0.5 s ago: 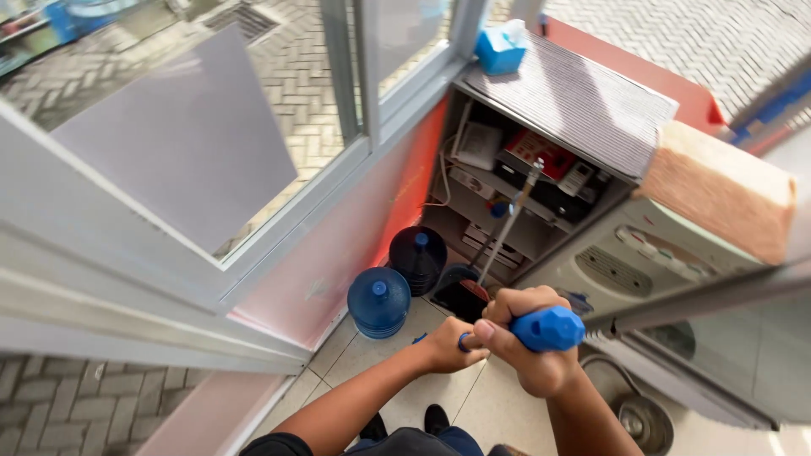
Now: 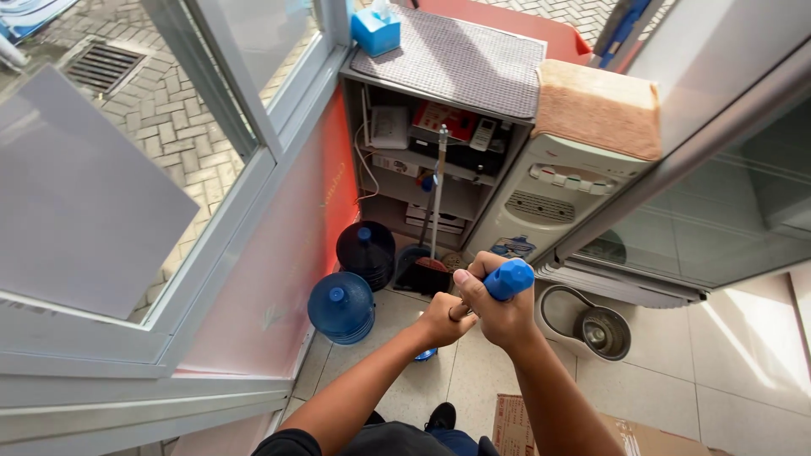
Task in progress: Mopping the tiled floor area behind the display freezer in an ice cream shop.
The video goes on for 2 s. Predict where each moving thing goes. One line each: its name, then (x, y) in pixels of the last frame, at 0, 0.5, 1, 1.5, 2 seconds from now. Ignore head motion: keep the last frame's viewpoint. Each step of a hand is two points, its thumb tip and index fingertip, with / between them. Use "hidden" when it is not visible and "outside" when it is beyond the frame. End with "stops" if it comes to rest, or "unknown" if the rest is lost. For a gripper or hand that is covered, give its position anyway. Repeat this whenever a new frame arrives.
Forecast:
mop with blue grip and blue head: (459, 312) (469, 315) (501, 313) (536, 269) (570, 221)
left hand: (475, 315)/(454, 324) (481, 319)/(460, 331) (506, 320)/(484, 327) (542, 278)/(518, 286) (572, 237)/(549, 247)
right hand: (458, 270)/(472, 300) (474, 270)/(481, 294) (513, 263)/(523, 290) (556, 213)/(562, 238) (591, 164)/(597, 185)

